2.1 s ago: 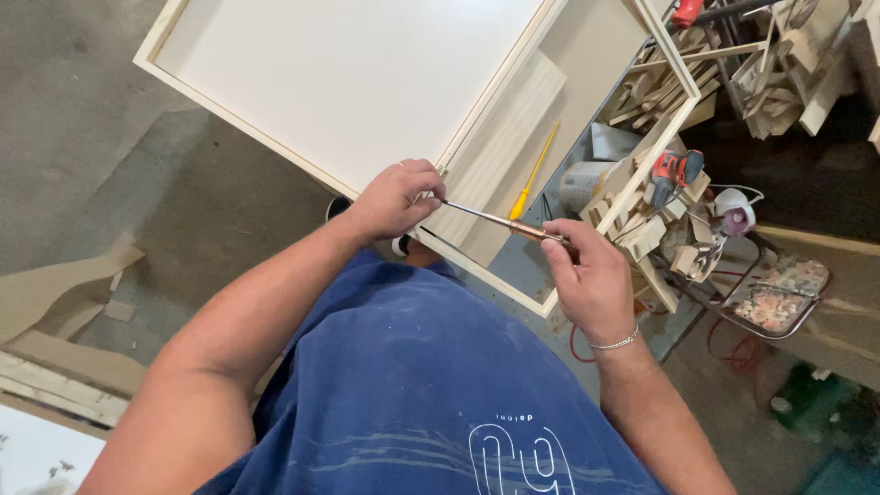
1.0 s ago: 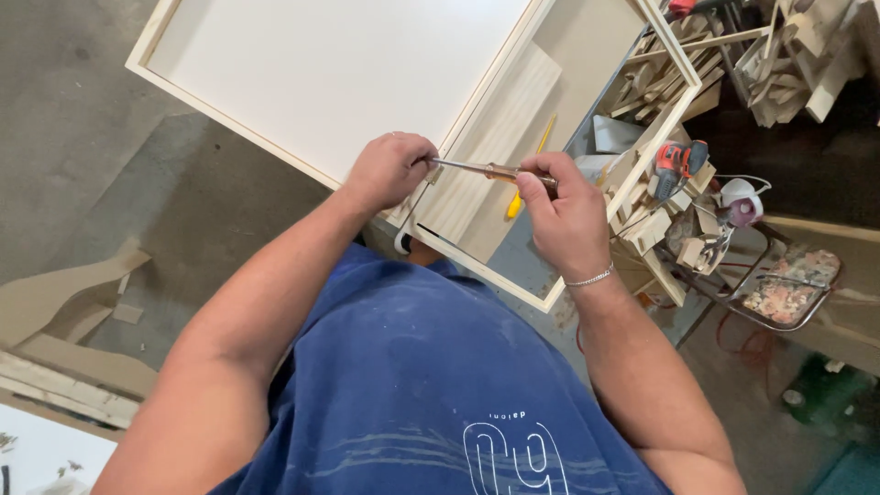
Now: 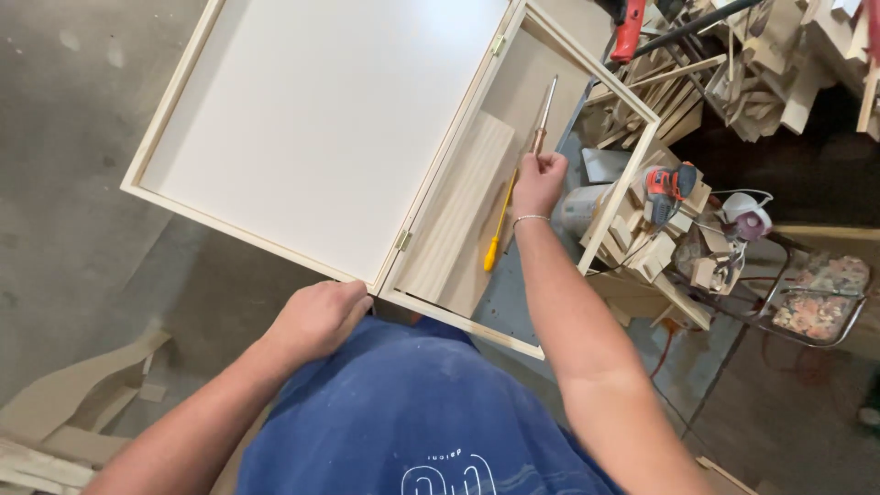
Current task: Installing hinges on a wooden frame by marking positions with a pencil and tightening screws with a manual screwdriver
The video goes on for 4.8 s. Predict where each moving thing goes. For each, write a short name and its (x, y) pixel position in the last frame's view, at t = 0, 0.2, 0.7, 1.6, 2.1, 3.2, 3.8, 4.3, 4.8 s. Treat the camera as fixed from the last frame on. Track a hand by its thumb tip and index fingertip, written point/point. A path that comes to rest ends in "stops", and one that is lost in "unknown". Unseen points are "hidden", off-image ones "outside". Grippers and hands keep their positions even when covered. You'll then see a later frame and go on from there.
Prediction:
brown-handled screwdriver: (542, 127) (527, 116) stops
yellow screwdriver: (500, 224) (500, 224) (505, 233) (466, 295) (467, 297) (458, 281) (439, 274) (424, 262) (413, 261)
left hand: (368, 307)/(359, 309) (347, 311)/(351, 308) (361, 297)/(362, 286) (371, 251)/(377, 245) (377, 254)/(386, 246) (401, 251)/(406, 246) (413, 249)/(417, 246) (415, 243)/(417, 239) (413, 251)/(415, 245)
right hand: (532, 157)/(543, 160) (515, 154)/(524, 145) (493, 254)/(506, 251) (492, 307)/(489, 292) (496, 308)/(491, 299) (497, 285)/(488, 279) (478, 273)/(472, 265) (476, 252)/(479, 244) (464, 252)/(468, 247)

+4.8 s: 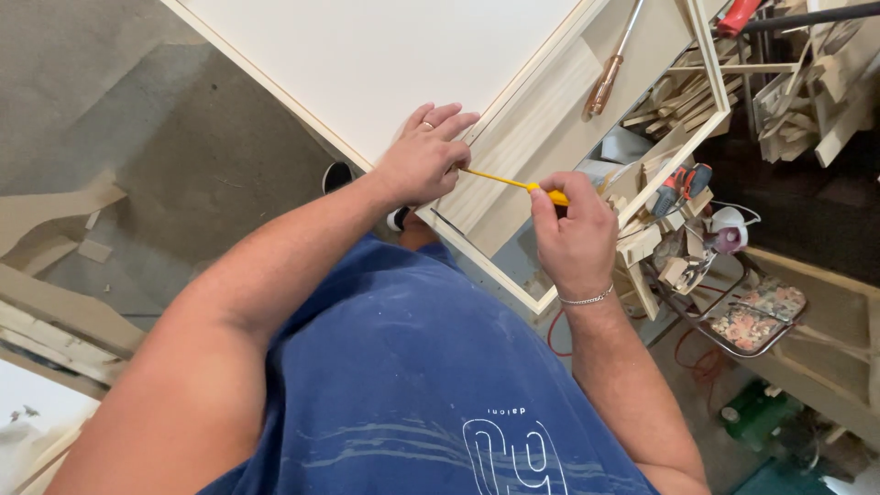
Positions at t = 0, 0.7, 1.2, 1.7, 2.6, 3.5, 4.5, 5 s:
left hand: (453, 174)/(459, 168) (456, 174)/(458, 167) (454, 173)/(457, 165) (445, 196)/(432, 180) (446, 192)/(435, 182) (446, 191)/(433, 182) (454, 170)/(455, 166) (449, 166)/(456, 160)

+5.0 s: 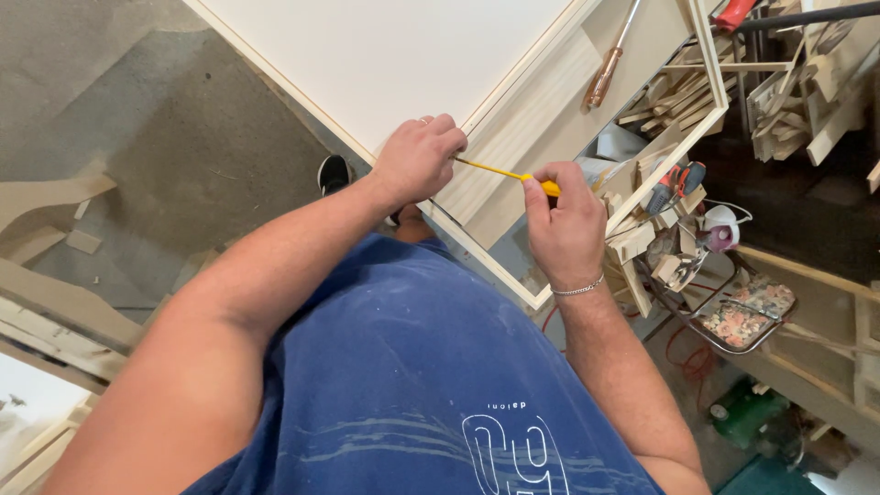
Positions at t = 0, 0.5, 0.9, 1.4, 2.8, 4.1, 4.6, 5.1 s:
left hand: (447, 157)/(454, 151) (451, 163)/(452, 160) (455, 164)/(452, 160) (451, 166)/(453, 157) (452, 159)/(452, 159) (475, 223)/(466, 195) (474, 218)/(471, 204) (472, 219)/(470, 206)

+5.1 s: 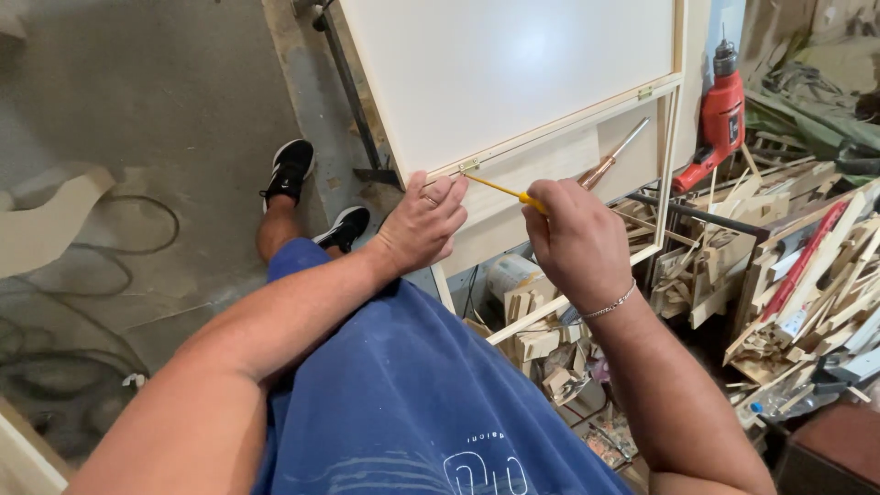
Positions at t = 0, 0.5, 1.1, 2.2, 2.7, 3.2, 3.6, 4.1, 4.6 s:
yellow screwdriver: (514, 194) (529, 188) (542, 196) (554, 242) (552, 237) (551, 238) (551, 241) (535, 225) (520, 216)
left hand: (446, 231)/(452, 216) (447, 172)/(462, 172) (450, 164)/(457, 167) (437, 164)/(444, 167) (434, 161)/(442, 166) (439, 163)/(443, 164) (437, 164)/(443, 167) (441, 164)/(450, 168) (446, 165)/(451, 170)
right hand: (528, 209)/(534, 198) (547, 198)/(556, 188) (559, 203)/(572, 199) (572, 255)/(578, 256) (569, 250)/(575, 251) (567, 252)/(575, 253) (568, 254)/(573, 253) (548, 240)/(549, 235) (527, 233)/(530, 231)

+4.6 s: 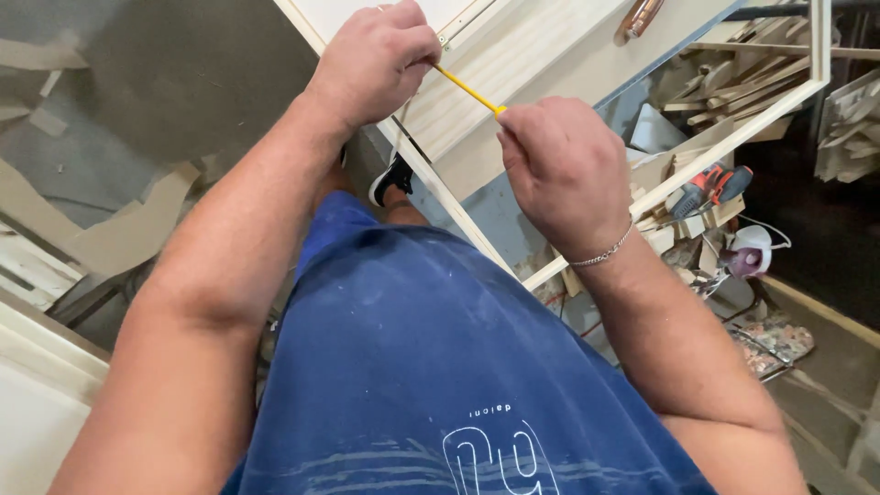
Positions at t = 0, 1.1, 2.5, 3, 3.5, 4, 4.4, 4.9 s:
yellow screwdriver: (490, 104) (467, 62) (472, 64) (473, 59) (470, 56) (471, 59) (477, 65) (479, 69)
left hand: (420, 60)/(425, 65) (429, 57)/(427, 63) (436, 59)/(437, 63) (425, 92)/(405, 77) (407, 105)/(392, 100) (416, 115)/(397, 87) (420, 115)/(399, 90) (409, 109)/(393, 75)
right hand: (507, 126)/(509, 123) (477, 77)/(505, 54) (462, 65)/(531, 54) (481, 76)/(534, 50) (495, 73)/(520, 38) (488, 82)/(513, 41) (495, 90)/(527, 58) (492, 63)/(543, 80)

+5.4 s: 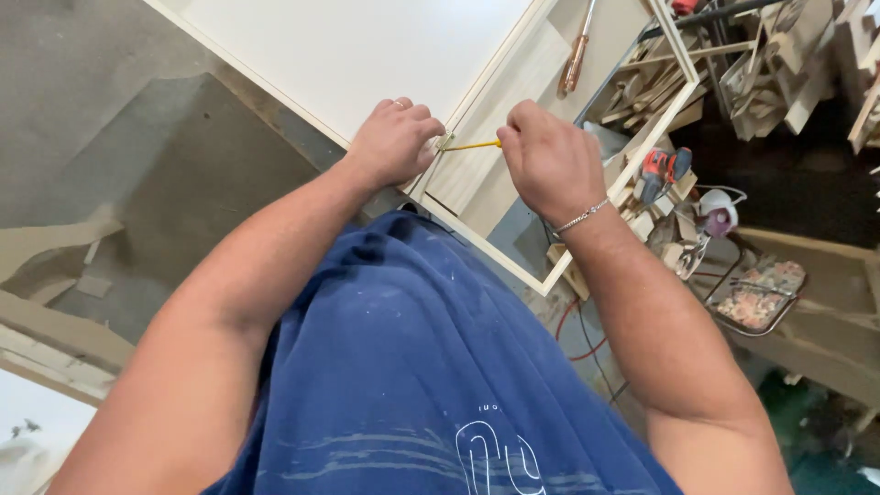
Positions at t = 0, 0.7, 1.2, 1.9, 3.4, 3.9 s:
yellow screwdriver: (488, 144) (487, 144) (481, 144) (552, 117) (481, 149) (476, 149)
left hand: (431, 156)/(435, 136) (438, 148)/(441, 153) (436, 152)/(439, 151) (428, 131)/(429, 130) (410, 192)/(410, 182) (410, 179)/(412, 169)
right hand: (503, 134)/(516, 131) (507, 154)/(502, 129) (492, 153)/(492, 140) (579, 154)/(587, 115) (452, 188)/(448, 174) (452, 178)/(448, 168)

